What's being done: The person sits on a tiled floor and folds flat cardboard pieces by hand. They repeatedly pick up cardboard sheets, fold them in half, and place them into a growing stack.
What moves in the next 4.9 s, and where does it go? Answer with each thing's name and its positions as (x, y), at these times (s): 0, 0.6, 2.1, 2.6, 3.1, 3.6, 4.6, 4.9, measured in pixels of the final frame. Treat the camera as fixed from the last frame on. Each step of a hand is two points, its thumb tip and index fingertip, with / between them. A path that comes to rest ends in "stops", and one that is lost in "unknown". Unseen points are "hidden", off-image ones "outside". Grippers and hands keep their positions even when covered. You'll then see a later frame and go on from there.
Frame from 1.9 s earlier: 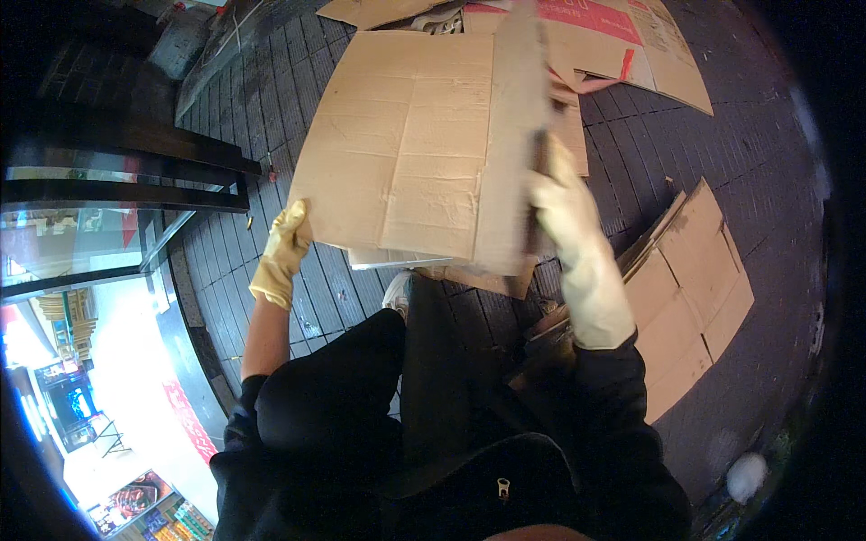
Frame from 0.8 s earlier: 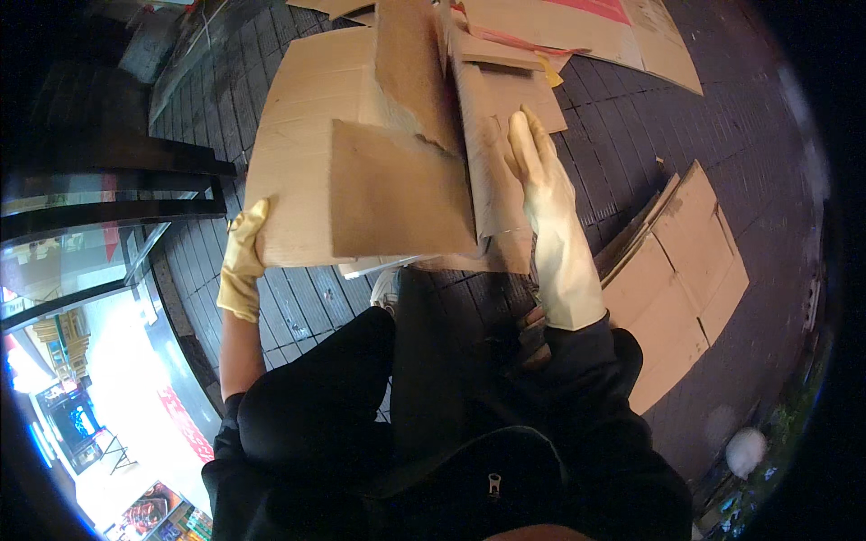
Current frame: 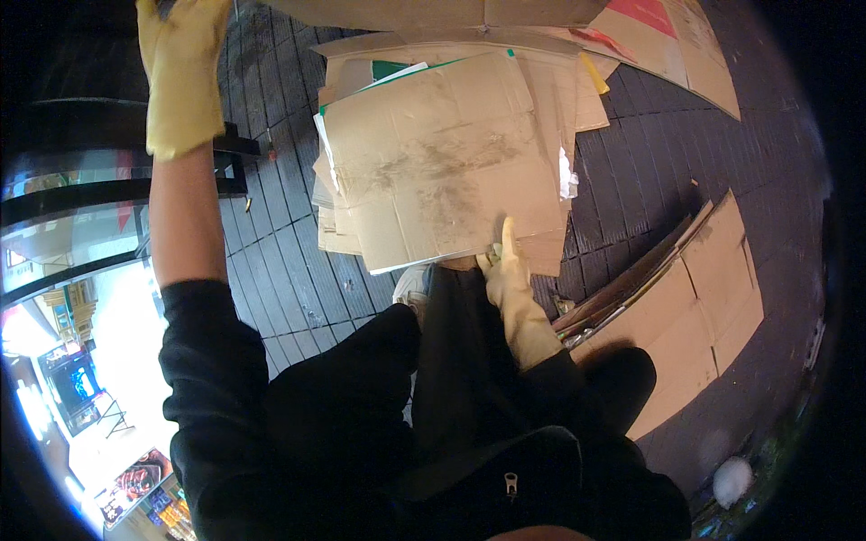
large flattened cardboard box with red tape: (433, 14) (522, 25) (513, 7) (339, 1) outside outside (454, 126) (450, 138)
stained cardboard bundle with green edge: (440, 162) (418, 140) (497, 168) (414, 114) stops
left hand: outside outside outside outside outside (223, 56)/(208, 25) (385, 240)/(394, 234) (338, 196)/(336, 184)
right hand: (512, 223)/(497, 233) (447, 184)/(460, 187) (571, 225)/(561, 219) (434, 188)/(460, 148) (471, 199)/(468, 209) (495, 210)/(479, 223) (475, 225)/(476, 231) (473, 228)/(481, 233)

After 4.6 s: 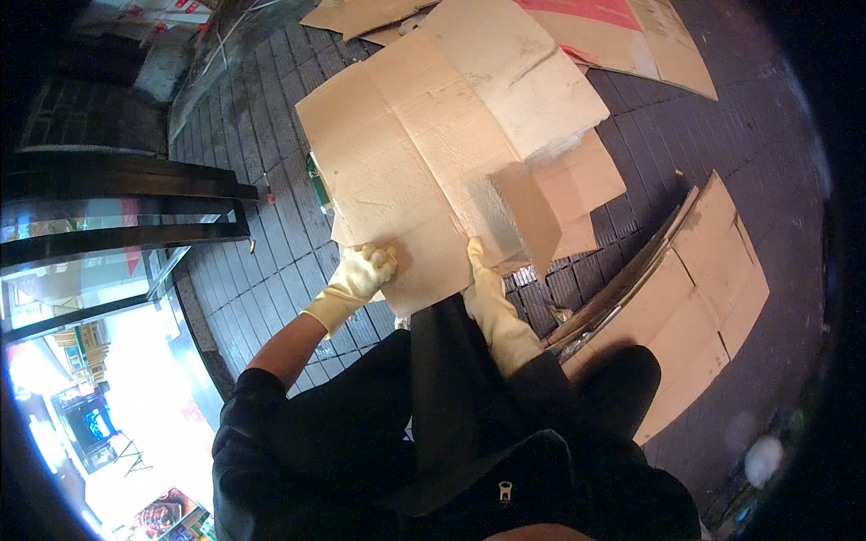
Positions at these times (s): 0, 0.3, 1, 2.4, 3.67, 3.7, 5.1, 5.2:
large flattened cardboard box with red tape: (440, 149) (437, 160) (393, 106) hidden outside outside (534, 232) (534, 232)
stained cardboard bundle with green edge: (332, 216) (332, 216) (332, 216) (394, 162) (469, 212) (466, 211) (479, 165) (478, 158)
left hand: (384, 265)/(393, 259) (335, 226)/(333, 215) (267, 134)/(299, 121) (104, 30)/outside unknown
right hand: (469, 242)/(472, 249) (467, 245)/(477, 250) (495, 227)/(471, 228) (477, 173)/(469, 165) (537, 222)/(530, 210) (534, 221)/(528, 209) (552, 216)/(547, 214) (563, 215)/(549, 207)

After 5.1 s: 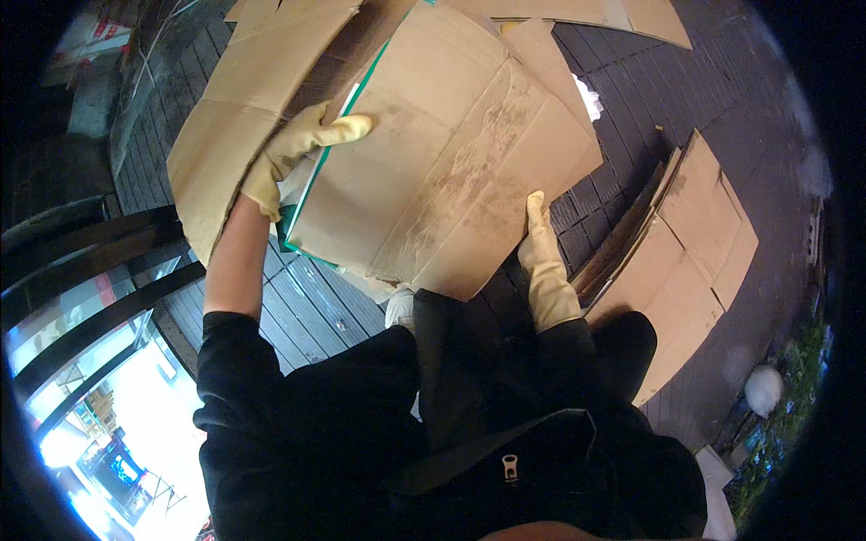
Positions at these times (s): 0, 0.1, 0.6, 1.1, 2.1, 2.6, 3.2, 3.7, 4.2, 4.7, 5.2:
stained cardboard bundle with green edge: (453, 156) (452, 150) (423, 74) (483, 140) (493, 127) (714, 314) (672, 450) (651, 417) (646, 408) (646, 402) (656, 390)
folded cardboard box with blue edge: (683, 250) (683, 250) (683, 250) (683, 250) (683, 250) (683, 250) (634, 275) (648, 279) (645, 249) (664, 254) (681, 267)
left hand: (362, 131)/(367, 111) (359, 149)/(360, 131) (333, 198)/(329, 151) (351, 214)/(339, 178) (342, 180)/(336, 138) (799, 176)/(774, 131) (577, 375)/(608, 381) (573, 375)/(621, 367) (622, 364)/(662, 328) (660, 349)/(679, 322) (725, 348)/(737, 318)
right hand: (535, 193)/(526, 187) (547, 192)/(529, 181) (703, 135)/(685, 60) (607, 222)/(655, 182) (652, 311)/(654, 213) (751, 397)/(759, 385) (636, 483)/(641, 477) (621, 453)/(622, 443) (613, 452)/(614, 440) (612, 448)/(613, 436) (633, 438)/(635, 420)

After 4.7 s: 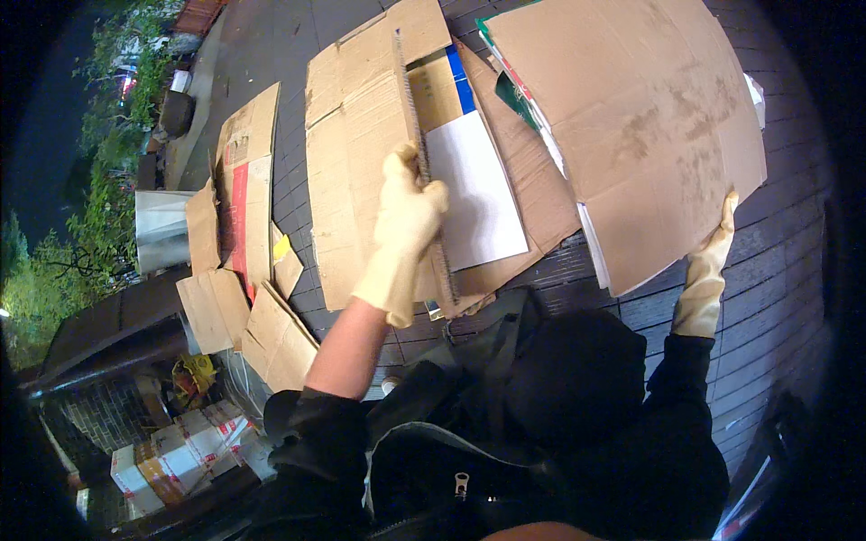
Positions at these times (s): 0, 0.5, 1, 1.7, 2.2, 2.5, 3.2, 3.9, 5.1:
stained cardboard bundle with green edge: (636, 128) (571, 135) (469, 178) (459, 53) (420, 103) (396, 137) (346, 216) (346, 216) hidden
folded cardboard box with blue edge: (379, 162) (332, 191) (230, 192) (376, 163) (438, 162) (449, 174) (495, 154) (490, 145) (485, 183)
left hand: (437, 184)/(414, 148) (295, 183)/(301, 139) (190, 146)/(216, 112) (448, 154)/(412, 113) (333, 160)/(310, 169) (361, 196)/(348, 201) (339, 207)/(348, 210) (383, 181)/(368, 172) (405, 170)/(361, 180)
right hand: (730, 193)/(721, 178) (708, 156)/(688, 140) (573, 105)/(561, 95) (453, 65)/(455, 72) (540, 10)/(560, 3) (456, 95)/(467, 57) (462, 77)/(444, 51) (436, 141)/(413, 107) (430, 164)/(411, 128)

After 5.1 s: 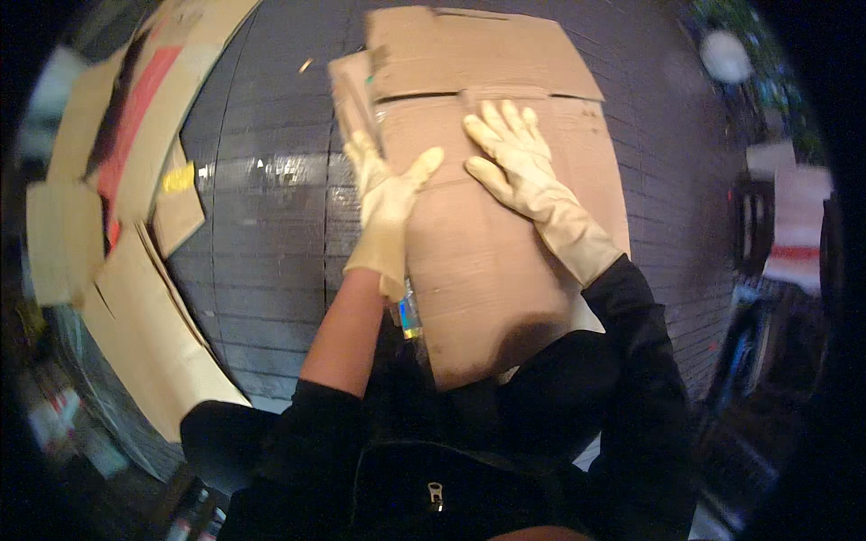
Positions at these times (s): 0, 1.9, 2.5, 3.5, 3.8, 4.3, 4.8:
large flattened cardboard box with red tape: (152, 331) (152, 331) (152, 331) (152, 331) (152, 331) (176, 335) (179, 333)
folded cardboard box with blue edge: (487, 203) (563, 227) (530, 229) (554, 223) (395, 317) (244, 362) (244, 362)
left hand: (442, 155)/(353, 133) (363, 163)/(350, 158) (350, 149)/(342, 150) (379, 157)/(326, 145) (386, 169)/(336, 140) (211, 401)/(219, 412) (217, 396)/(226, 388)
right hand: (474, 164)/(476, 117) (550, 165)/(555, 138) (529, 253)/(535, 233) (458, 153)/(460, 99) (426, 174)/(411, 119) (448, 166)/(424, 124) (436, 157)/(414, 113)

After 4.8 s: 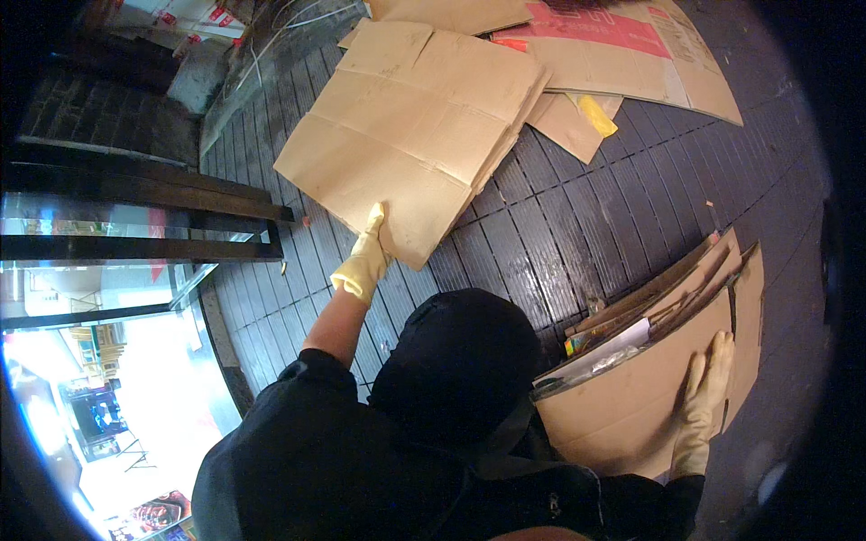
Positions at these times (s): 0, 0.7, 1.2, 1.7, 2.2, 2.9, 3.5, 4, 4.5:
large flattened cardboard box with red tape: (409, 135) (399, 137) (408, 130) (465, 108) (391, 177) (556, 29) (410, 178) (428, 165) (473, 165)
left hand: (379, 208)/(384, 212) (354, 171)/(373, 171) (519, 143)/(488, 96) (357, 163)/(321, 131) (477, 151)/(454, 128) (355, 10)/(352, 8) (365, 204)/(365, 199) (371, 176)/(371, 160) (448, 122)/(444, 91)
right hand: (702, 354)/(725, 328) (488, 205)/(475, 151) (521, 204)/(521, 192) (554, 163)/(548, 160) (505, 247)/(500, 249) (534, 94)/(529, 52) (418, 270)/(407, 238) (432, 203)/(444, 178) (499, 210)/(481, 211)

